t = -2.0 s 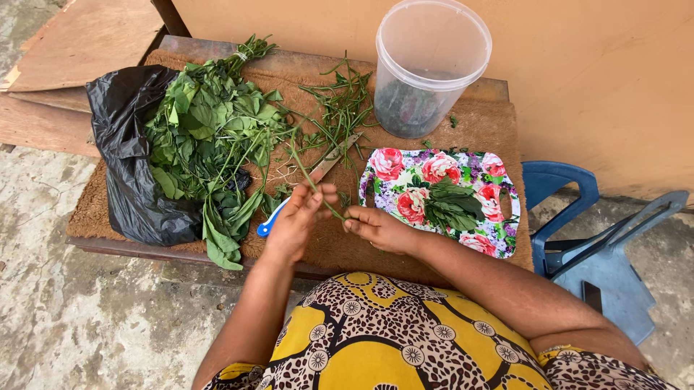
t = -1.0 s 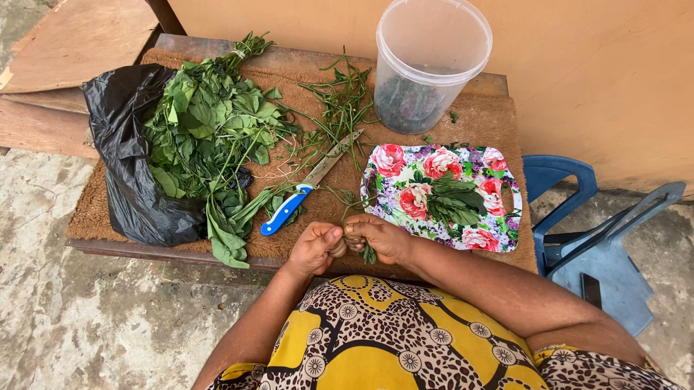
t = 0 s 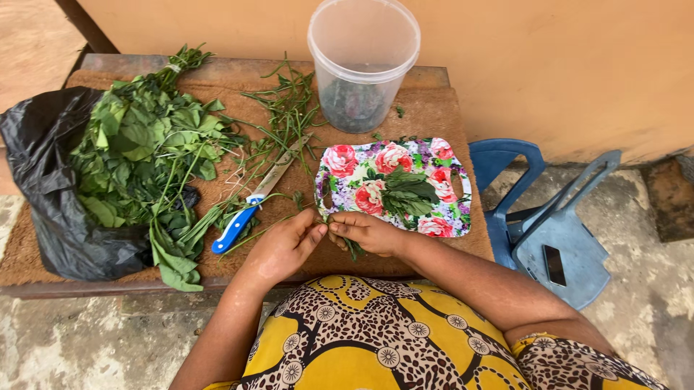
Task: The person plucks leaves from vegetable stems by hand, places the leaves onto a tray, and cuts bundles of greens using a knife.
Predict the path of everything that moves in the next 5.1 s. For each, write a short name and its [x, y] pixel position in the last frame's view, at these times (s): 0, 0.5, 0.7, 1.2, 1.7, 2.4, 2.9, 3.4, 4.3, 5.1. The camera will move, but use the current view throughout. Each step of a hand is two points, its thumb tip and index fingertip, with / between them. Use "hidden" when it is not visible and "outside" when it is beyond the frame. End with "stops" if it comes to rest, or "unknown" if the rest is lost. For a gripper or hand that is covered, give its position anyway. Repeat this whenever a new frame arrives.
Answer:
long thin leafy stem: [314, 217] [274, 226] [274, 226] [274, 226] [274, 226] [173, 251] [176, 211] [210, 259] [257, 245] [307, 195]
left hand: [325, 231]/[311, 228] [303, 258]/[302, 245] [294, 264]/[293, 251] [229, 268]/[223, 260] [309, 274]/[298, 263] [174, 242]/[195, 230] [194, 238]/[139, 193] [236, 234]/[257, 241] [291, 251]/[289, 268] [364, 306]/[354, 229]
right hand: [334, 226]/[335, 241] [403, 188]/[402, 178] [397, 191]/[399, 187] [376, 197]/[375, 189] [322, 233]/[328, 221] [284, 234]/[286, 223] [259, 238]/[261, 245] [272, 254]/[275, 262] [348, 230]/[362, 242] [408, 186]/[414, 177]

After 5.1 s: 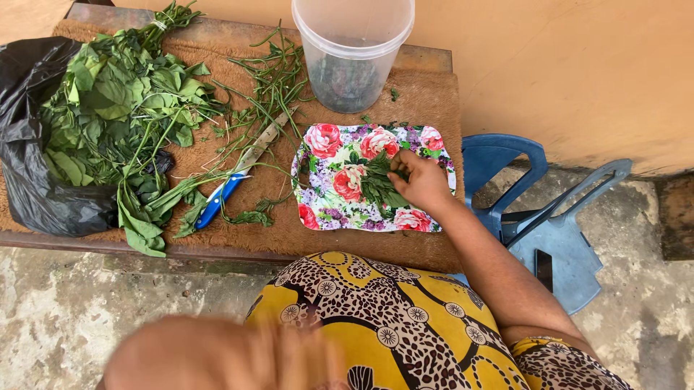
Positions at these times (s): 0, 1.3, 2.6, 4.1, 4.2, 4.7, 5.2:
long thin leafy stem: [247, 177] [223, 193] [269, 256] [327, 219] [329, 218] [335, 226] [344, 258]
left hand: [297, 299]/[299, 217] [223, 228]/[225, 218] [272, 261]/[255, 258] [326, 234]/[330, 204] [323, 228]/[326, 211] [340, 237]/[330, 231] [337, 267]/[342, 272]
right hand: [389, 178]/[396, 169] [280, 237]/[271, 213] [282, 249]/[293, 262] [335, 229]/[329, 229] [338, 225]/[331, 229] [347, 230]/[347, 227] [402, 223]/[410, 239]

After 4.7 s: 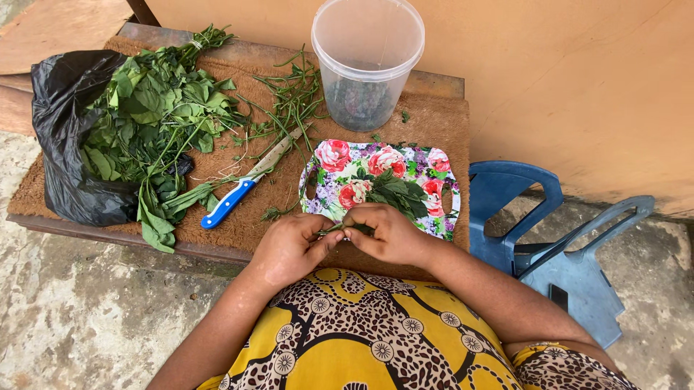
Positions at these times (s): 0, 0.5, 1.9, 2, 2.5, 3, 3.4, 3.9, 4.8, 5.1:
long thin leafy stem: [337, 229] [342, 259] [240, 63] hidden hidden hidden hidden hidden hidden hidden
forked leafy stem: [192, 197] [192, 197] hidden hidden [205, 184] [94, 89] [166, 157] [291, 166] [398, 203] [390, 212]
left hand: [340, 238]/[331, 233] [334, 266]/[339, 273] [264, 143]/[283, 135] [249, 153]/[271, 134] [220, 186]/[222, 179] [116, 143]/[108, 132] [171, 163]/[179, 163] [289, 197]/[296, 195] [380, 209]/[383, 217] [377, 208]/[374, 227]
right hand: [348, 234]/[348, 231] [401, 230]/[408, 247] [351, 248]/[352, 237] [352, 251]/[353, 240] [328, 245]/[328, 236] [292, 239]/[298, 229] [278, 227]/[272, 212] [308, 217]/[302, 204] [400, 231]/[387, 237] [416, 247]/[423, 258]

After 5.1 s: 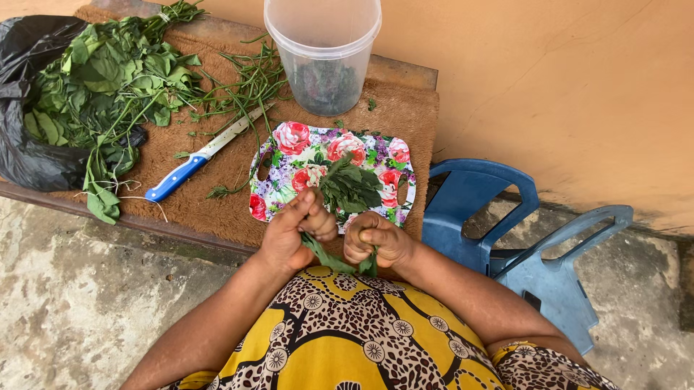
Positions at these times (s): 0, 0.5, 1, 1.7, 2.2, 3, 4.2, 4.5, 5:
forked leafy stem: [319, 200] [258, 176] [262, 166] [316, 197] [260, 176] hidden hidden hidden hidden
thick branching leafy stem: [98, 149] [98, 149] [98, 149] [98, 149] [98, 149] [98, 149] [98, 149] [137, 149] [82, 51]
left hand: [316, 199]/[314, 218] [251, 177]/[257, 192] [260, 173]/[264, 182] [301, 205]/[304, 221] [252, 194]/[256, 206] [211, 221]/[189, 163] [87, 127]/[87, 110] [143, 136]/[144, 136] [108, 70]/[109, 77]
right hand: [359, 241]/[368, 254] [352, 170]/[345, 165] [327, 193]/[335, 189] [316, 244]/[318, 254] [339, 181]/[341, 164] [350, 193]/[347, 177] [231, 210]/[227, 195] [231, 219]/[234, 206] [221, 209]/[218, 191]

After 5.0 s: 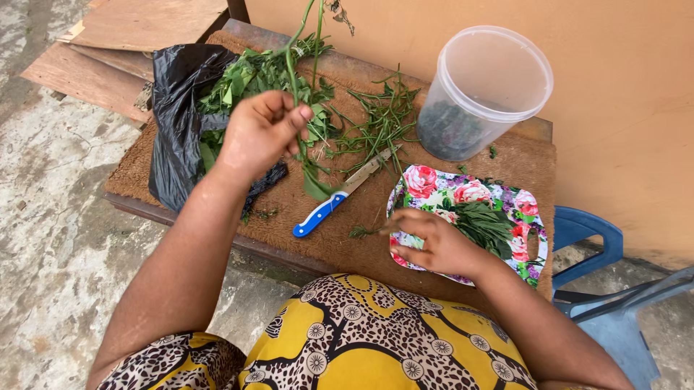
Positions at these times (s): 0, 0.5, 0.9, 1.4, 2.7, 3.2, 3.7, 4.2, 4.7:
thick branching leafy stem: [296, 97] [358, 158] [414, 215] [457, 234] [408, 212] [399, 252] [398, 266] [455, 272] [363, 265]
left hand: [307, 114]/[304, 120] [367, 185]/[382, 189] [451, 241]/[459, 231] [447, 244]/[433, 260] [413, 253]/[414, 275] [425, 269]/[406, 261] [450, 279]/[431, 272] [450, 283]/[424, 290] [329, 274]/[322, 291]
right hand: [392, 257]/[385, 237] [396, 228]/[389, 228] [442, 241]/[438, 252] [449, 274]/[455, 276] [409, 217]/[398, 205] [410, 248]/[411, 251] [434, 263]/[434, 263] [501, 237]/[503, 259] [499, 210]/[503, 192]

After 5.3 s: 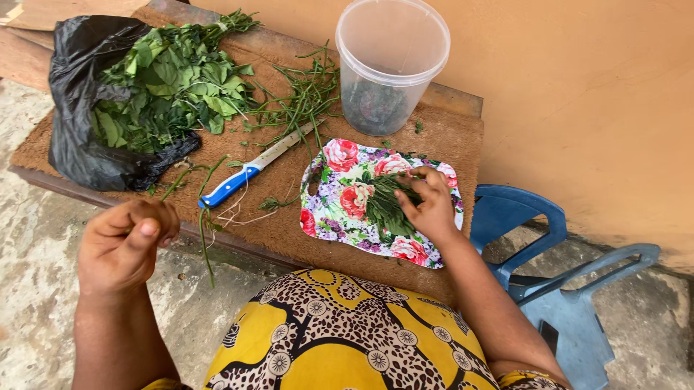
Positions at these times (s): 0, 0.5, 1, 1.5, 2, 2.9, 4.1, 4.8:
blue-handled knife: [260, 163] [260, 163] [260, 163] [260, 163] [210, 153] [119, 147] [284, 178] [263, 182]
thick branching leafy stem: [195, 195] [235, 33] [232, 77] [229, 113] [227, 143] stops
left hand: [147, 225]/[148, 243] [258, 83]/[231, 90] [271, 208]/[286, 194] [285, 144]/[280, 111] [200, 171]/[194, 166] [97, 161]/[98, 139] [261, 194]/[269, 173] [179, 62]/[160, 34]
right hand: [396, 196]/[399, 183] [374, 216]/[372, 202] [345, 244]/[341, 230] [322, 245]/[320, 232] [304, 240]/[306, 229] [303, 254]/[304, 249] [375, 255]/[377, 246] [322, 241]/[322, 233]

